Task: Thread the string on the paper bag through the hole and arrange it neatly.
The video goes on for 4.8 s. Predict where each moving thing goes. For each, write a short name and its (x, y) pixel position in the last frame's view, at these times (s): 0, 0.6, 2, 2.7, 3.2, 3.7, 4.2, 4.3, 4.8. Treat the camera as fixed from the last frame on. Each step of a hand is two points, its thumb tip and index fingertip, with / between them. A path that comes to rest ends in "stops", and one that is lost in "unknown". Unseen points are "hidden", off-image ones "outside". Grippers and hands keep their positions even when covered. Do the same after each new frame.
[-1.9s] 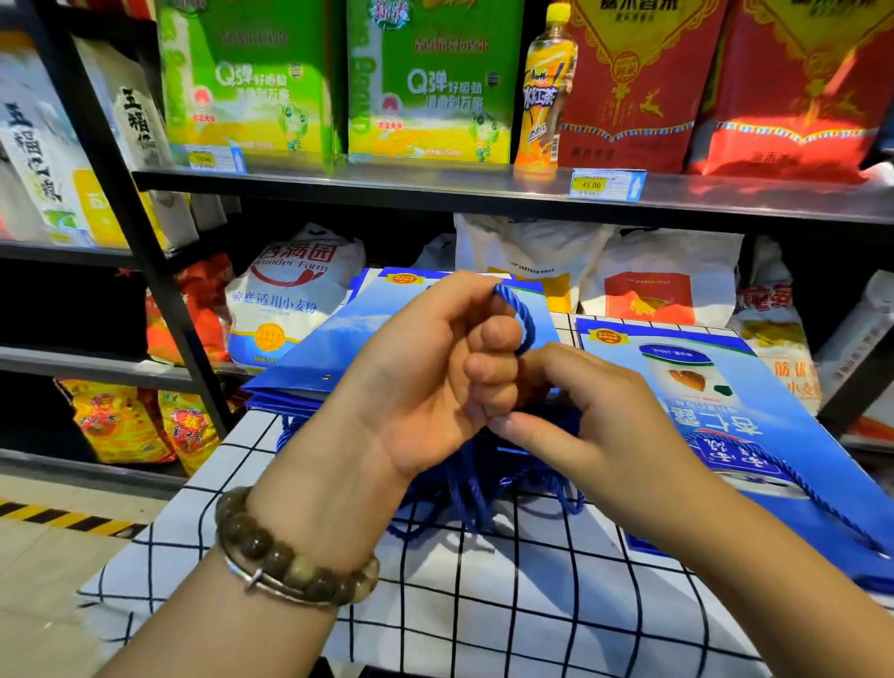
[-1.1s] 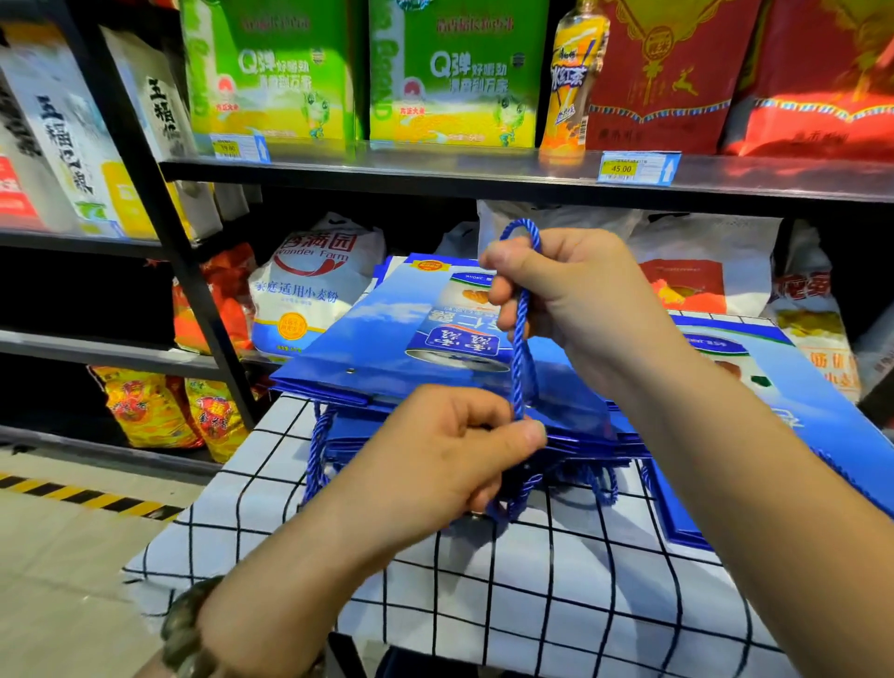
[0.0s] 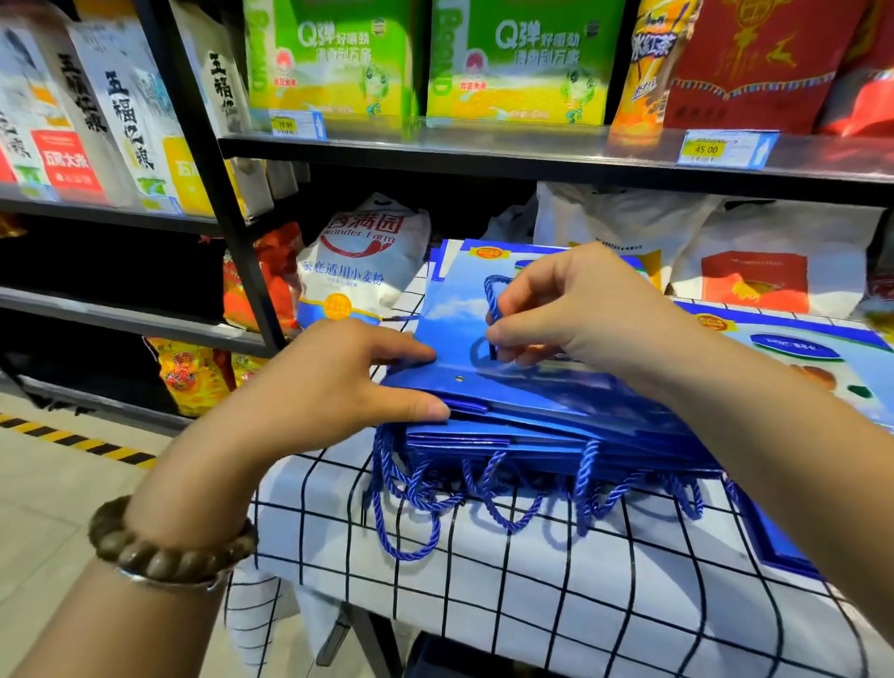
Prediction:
blue paper gift bag with rope handles: (538, 356) (547, 347) (574, 328) (591, 330) (590, 343) (590, 326) (714, 131) (706, 161) (534, 328)
left hand: (453, 415)/(445, 349) (482, 406)/(457, 380) (475, 370)/(458, 391) (488, 398)/(454, 415) (471, 407)/(470, 394) (472, 341)/(482, 322) (699, 348)/(626, 227) (617, 321)/(609, 215) (491, 397)/(512, 345)
right hand: (487, 342)/(502, 336) (483, 371)/(500, 364) (486, 357)/(484, 376) (493, 356)/(488, 372) (497, 340)/(507, 360) (506, 376)/(513, 345) (825, 74)/(872, 150) (812, 134)/(849, 176) (614, 370)/(604, 377)

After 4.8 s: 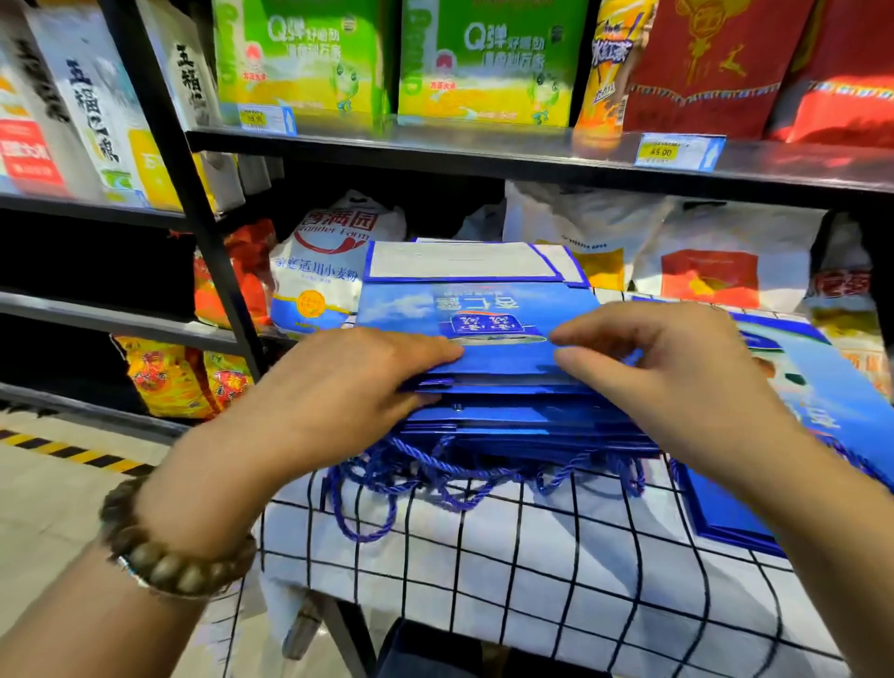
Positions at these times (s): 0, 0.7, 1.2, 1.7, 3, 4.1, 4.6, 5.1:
blue paper gift bag with rope handles: (482, 315) (483, 309) (498, 314) (493, 295) (498, 315) (513, 309) (528, 317) (541, 319)
left hand: (444, 382)/(466, 333) (462, 364)/(454, 366) (420, 259)/(443, 243) (624, 307)/(583, 288) (496, 415)/(523, 403) (610, 414)/(576, 410) (561, 416)/(564, 399) (578, 406)/(554, 381)
right hand: (553, 352)/(544, 359) (506, 385)/(514, 399) (551, 314)/(573, 352) (604, 253)/(610, 286) (611, 329)/(633, 360) (597, 369)/(608, 397) (630, 388)/(614, 387) (610, 357)/(607, 368)

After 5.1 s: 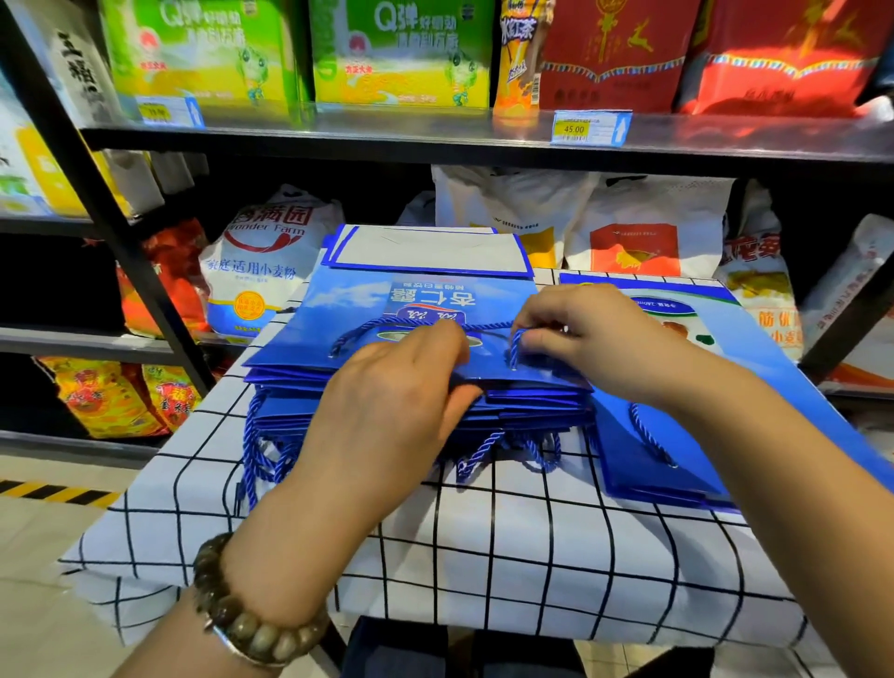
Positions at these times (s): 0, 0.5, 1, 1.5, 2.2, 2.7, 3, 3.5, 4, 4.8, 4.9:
blue paper gift bag with rope handles: (426, 301) (426, 307) (427, 310) (451, 296) (744, 365) (737, 375) (704, 371) stops
left hand: (475, 384)/(456, 362) (369, 273)/(359, 312) (317, 314)/(292, 354) (342, 313)/(309, 349) (633, 366)/(579, 345) (749, 408)/(708, 355) (729, 443)/(680, 384) (754, 426)/(753, 376) (380, 339)/(360, 306) (315, 304)/(326, 279) (298, 242)/(342, 210)
right hand: (514, 334)/(512, 344) (571, 288)/(570, 302) (537, 323)/(552, 342) (572, 305)/(581, 316) (865, 397)/(876, 413) (839, 378)/(823, 352) (704, 412)/(702, 368) (713, 403)/(704, 355) (444, 356)/(434, 313) (436, 320)/(425, 324) (435, 323)/(425, 326)

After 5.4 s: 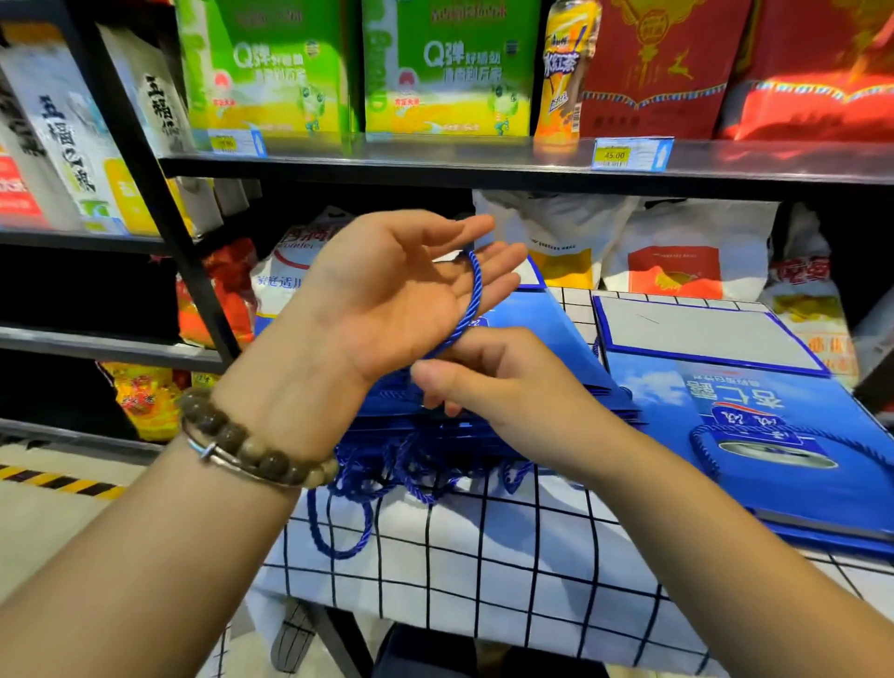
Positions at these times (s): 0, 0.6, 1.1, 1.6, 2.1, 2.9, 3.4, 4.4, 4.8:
blue paper gift bag with rope handles: (510, 319) (510, 319) (510, 319) (510, 319) (451, 318) (453, 316) (443, 308) (458, 316) (454, 321)
left hand: (463, 236)/(506, 227) (521, 341)/(519, 334) (548, 333)/(533, 356) (539, 361)/(530, 319) (507, 388)/(506, 361) (508, 378)/(504, 364) (475, 350)/(493, 351) (514, 373)/(491, 374) (511, 388)/(493, 400)
right hand: (409, 372)/(423, 400) (576, 240)/(571, 271) (554, 278)/(546, 303) (547, 341)/(550, 352) (542, 342)/(532, 339) (531, 350)/(525, 359) (534, 355)/(503, 355) (533, 333)/(517, 348) (533, 351)/(530, 346)

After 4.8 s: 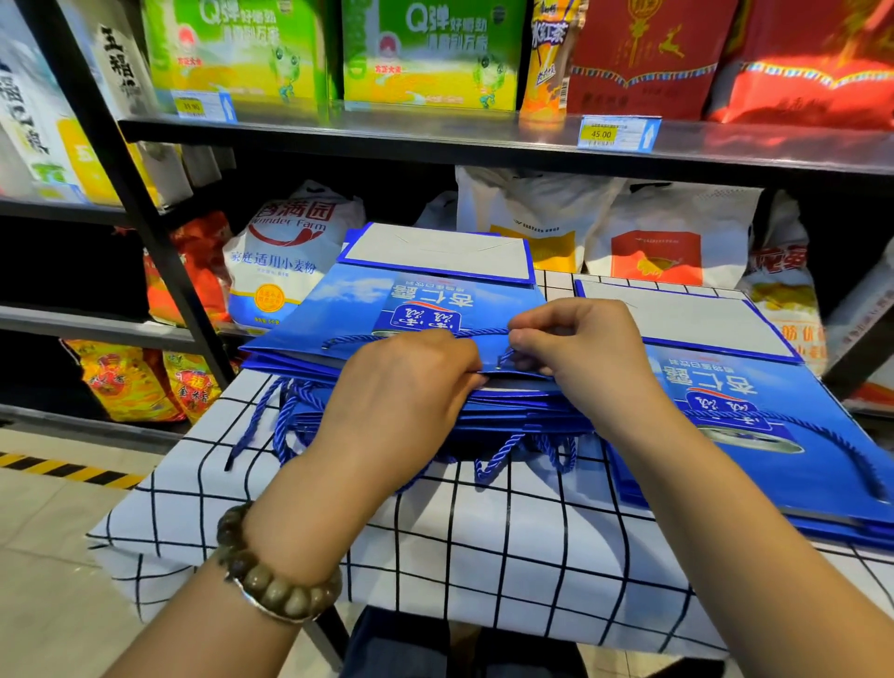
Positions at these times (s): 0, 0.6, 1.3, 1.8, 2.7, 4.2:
blue paper gift bag with rope handles: (426, 301) (427, 295) (416, 75) (439, 292) (422, 304) (407, 309)
left hand: (484, 372)/(466, 383) (531, 344)/(514, 331) (336, 166)/(348, 146) (442, 390)/(434, 403) (551, 305)/(580, 352) (355, 376)/(338, 341)
right hand: (510, 334)/(506, 329) (598, 269)/(602, 300) (582, 294)/(549, 219) (601, 380)/(573, 353) (532, 462)/(550, 484) (368, 323)/(342, 310)

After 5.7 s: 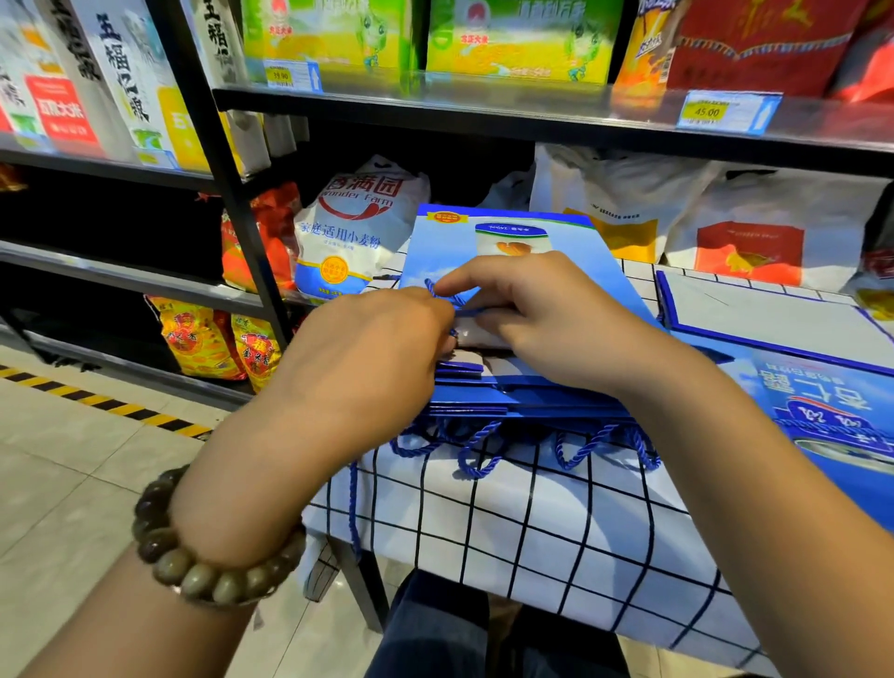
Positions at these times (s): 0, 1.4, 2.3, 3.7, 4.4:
blue paper gift bag with rope handles: (517, 287) (525, 293) outside (814, 379) (814, 379)
left hand: (450, 311)/(440, 312) (381, 353)/(437, 311) (617, 116)/(616, 116) outside/(860, 430) outside/(870, 531)
right hand: (473, 316)/(424, 291) (693, 350)/(640, 315) outside (772, 369)/(797, 332) (744, 319)/(737, 290)

